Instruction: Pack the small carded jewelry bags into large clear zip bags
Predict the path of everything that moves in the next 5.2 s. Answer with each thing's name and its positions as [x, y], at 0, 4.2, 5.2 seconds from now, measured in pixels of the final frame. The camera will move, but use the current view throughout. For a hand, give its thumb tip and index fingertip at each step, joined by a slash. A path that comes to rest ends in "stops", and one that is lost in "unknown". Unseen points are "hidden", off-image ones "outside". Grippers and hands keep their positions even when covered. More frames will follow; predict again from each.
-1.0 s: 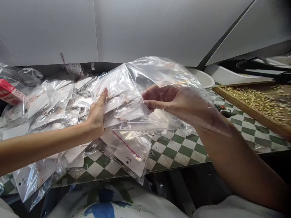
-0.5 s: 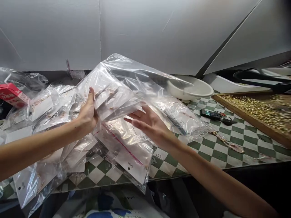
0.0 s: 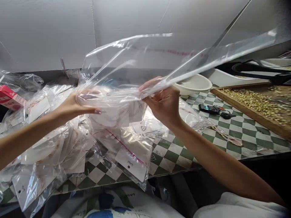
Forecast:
large clear bag with warning print, filled: [132, 85] [138, 115] [139, 125]
bunch of small carded jewelry bags: [116, 109] [133, 132] [139, 145]
left hand: [101, 109]/[101, 95] [118, 100]/[129, 95] [116, 101]/[117, 99]

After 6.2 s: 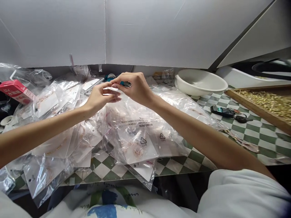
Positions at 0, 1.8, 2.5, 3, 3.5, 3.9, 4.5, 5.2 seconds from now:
large clear bag with warning print, filled: [139, 124] [139, 120] [137, 120] [136, 117] [140, 116] [143, 119] [155, 128] [153, 133]
bunch of small carded jewelry bags: [139, 140] [141, 134] [140, 135] [140, 134] [144, 131] [145, 132] [153, 134] [153, 138]
left hand: [122, 96]/[120, 88] [110, 90]/[111, 91] [109, 79]/[110, 87] [115, 94]/[112, 96] [120, 114]/[118, 109] [117, 114]/[116, 112] [119, 105]/[120, 117] [124, 127]/[120, 117]
right hand: [114, 85]/[109, 87] [257, 83]/[265, 86] [168, 94]/[170, 97] [162, 93]/[160, 97] [161, 106]/[158, 99] [164, 106]/[165, 105] [225, 111]/[192, 130] [190, 135]/[198, 126]

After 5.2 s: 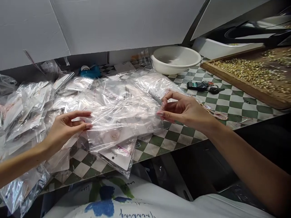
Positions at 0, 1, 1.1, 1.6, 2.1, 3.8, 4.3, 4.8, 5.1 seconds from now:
large clear bag with warning print, filled: [125, 124] [126, 122] [121, 119] [117, 122] [115, 123] [165, 91] [154, 101] stops
bunch of small carded jewelry bags: [125, 128] [126, 126] [121, 123] [117, 126] [115, 127] [165, 93] [154, 103] stops
small bag with white jewelry card: [118, 156] [118, 156] [118, 156] [118, 156] [118, 156] [118, 156] [118, 156] [118, 156] [114, 144]
left hand: [93, 124]/[91, 114] [106, 116]/[104, 100] [122, 127]/[116, 104] [125, 132]/[117, 109] [123, 141]/[113, 106] [77, 84]/[84, 91] [99, 117]/[99, 115] [104, 156]/[109, 134] [95, 132]/[105, 132]
right hand: [157, 119]/[166, 108] [138, 111]/[137, 100] [121, 121]/[117, 102] [121, 124]/[114, 108] [125, 128]/[117, 104] [178, 84]/[186, 86] [203, 77]/[207, 74] [153, 126]/[154, 119] [118, 164]/[112, 160]

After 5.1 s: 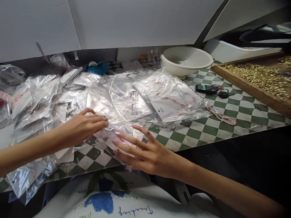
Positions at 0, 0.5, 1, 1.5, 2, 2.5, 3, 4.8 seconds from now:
small bag with white jewelry card: [119, 140] [143, 148] [120, 94] hidden hidden hidden hidden hidden
large clear bag with pink strip: hidden hidden [102, 116] [106, 118] [120, 88] [129, 85] [87, 101] hidden
left hand: [101, 127]/[110, 128] [92, 160]/[92, 150] [32, 182]/[41, 153] [50, 144]/[64, 131] [70, 142]/[68, 116] [86, 121]/[86, 111] unknown
right hand: [122, 160]/[116, 155] [155, 122]/[143, 116] [113, 102]/[109, 83] [104, 99]/[101, 100] [131, 52]/[127, 55] [130, 42]/[94, 45] [104, 84]/[101, 83] [115, 89]/[120, 85]

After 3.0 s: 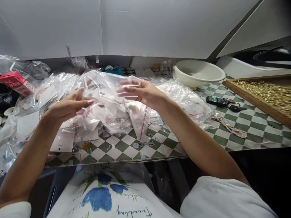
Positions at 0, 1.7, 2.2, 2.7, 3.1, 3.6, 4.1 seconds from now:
small bag with white jewelry card: hidden hidden [136, 95] [136, 95] [144, 90] [135, 83] [152, 58]
large clear bag with pink strip: [107, 97] hidden [67, 77] [69, 74] [79, 96] [50, 68] [59, 64]
right hand: [126, 83]/[120, 82] [132, 90]/[135, 87] [131, 92]/[139, 83] [133, 92]/[141, 81] [145, 76]/[150, 79] [134, 88]/[141, 87] [154, 61]/[161, 49]

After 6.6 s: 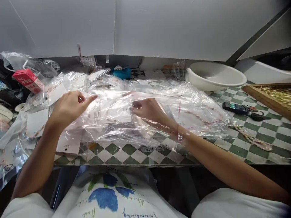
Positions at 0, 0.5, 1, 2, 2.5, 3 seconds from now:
small bag with white jewelry card: [115, 108] [125, 101] [116, 129] hidden hidden [88, 132]
large clear bag with pink strip: [134, 118] [146, 110] [150, 117] [133, 135] [130, 135] [132, 139]
left hand: [95, 100]/[85, 104] [109, 98]/[103, 97] [116, 102]/[124, 106] [128, 117]/[116, 98] [133, 139]/[149, 125] unknown
right hand: [129, 107]/[127, 111] [138, 97]/[138, 95] [126, 124]/[132, 125] [114, 123]/[114, 127] unknown

